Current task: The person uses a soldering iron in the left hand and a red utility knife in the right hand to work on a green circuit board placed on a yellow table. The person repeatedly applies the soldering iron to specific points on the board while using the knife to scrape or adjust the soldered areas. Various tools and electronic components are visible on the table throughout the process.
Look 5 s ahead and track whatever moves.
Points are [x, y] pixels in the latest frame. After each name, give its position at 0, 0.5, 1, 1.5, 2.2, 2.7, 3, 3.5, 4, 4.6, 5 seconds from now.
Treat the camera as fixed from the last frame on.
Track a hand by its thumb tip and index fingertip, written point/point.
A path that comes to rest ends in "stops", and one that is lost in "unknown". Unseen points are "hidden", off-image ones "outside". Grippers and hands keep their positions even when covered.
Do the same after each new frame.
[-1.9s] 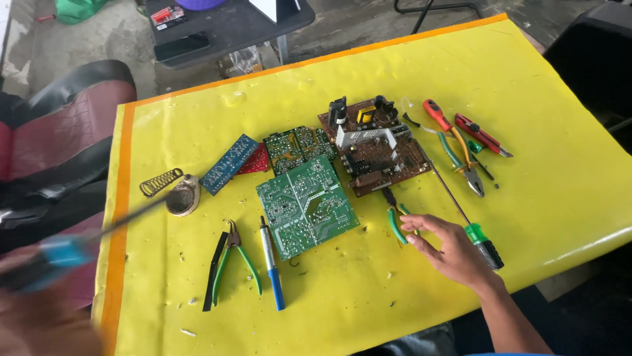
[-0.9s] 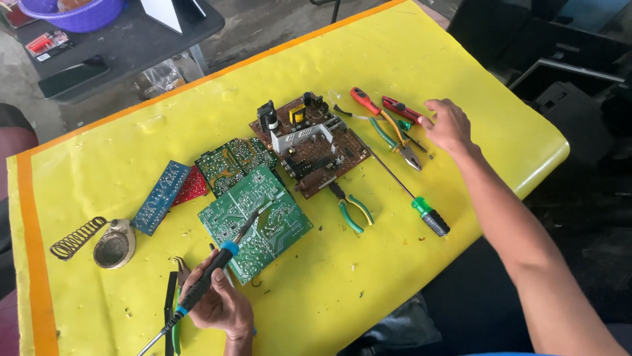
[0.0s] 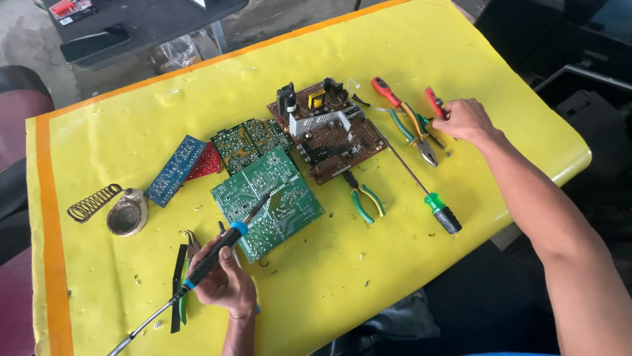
black and blue soldering iron: [221, 246] [223, 243] [219, 248] [217, 250] [209, 253] [206, 253] [204, 252] [215, 239] [208, 244] [200, 255] [203, 255]
red utility knife: [436, 106] [426, 109] [318, 167] [301, 201] [300, 216] [301, 213] [289, 208] [292, 211] stops
left hand: [225, 252]/[207, 251] [226, 251]/[208, 251] [225, 249]/[208, 250] [225, 250]/[207, 251] [215, 253]/[198, 255] [211, 253]/[196, 256] [211, 250]/[195, 253] [230, 238]/[207, 236] [221, 242]/[205, 236] [213, 248]/[200, 247] [215, 245]/[203, 246]
right hand: [436, 121]/[442, 119] [419, 116]/[421, 114] [303, 177]/[301, 174] [288, 196]/[283, 187] [293, 201]/[284, 191] [291, 197]/[284, 185] [276, 202]/[271, 186] [278, 204]/[273, 189] stops

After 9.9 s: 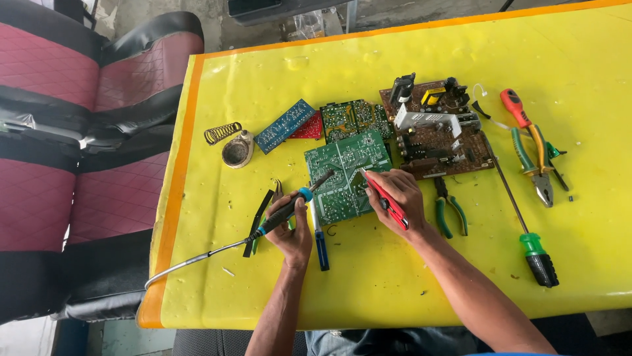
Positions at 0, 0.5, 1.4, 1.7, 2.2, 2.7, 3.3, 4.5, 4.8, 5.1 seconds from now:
red utility knife: [386, 201] [380, 206] [386, 180] [387, 186] [383, 186] [381, 186] stops
right hand: [367, 189]/[366, 174] [362, 195]/[362, 180] [367, 169]/[368, 155] [367, 176]/[367, 161] [364, 176]/[363, 161] [364, 176]/[364, 163] [363, 176]/[363, 163] stops

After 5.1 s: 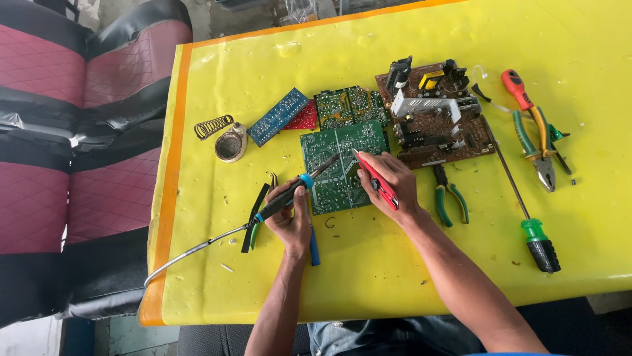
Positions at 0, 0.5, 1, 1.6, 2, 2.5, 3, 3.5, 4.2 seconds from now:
red utility knife: [377, 181] [378, 180] [380, 180] [390, 171] [388, 175] [383, 179] stops
right hand: [358, 171]/[357, 157] [359, 171]/[358, 157] [360, 168]/[360, 155] [370, 159]/[373, 145] [370, 162]/[371, 149] [365, 166]/[365, 153] [365, 171]/[363, 159] stops

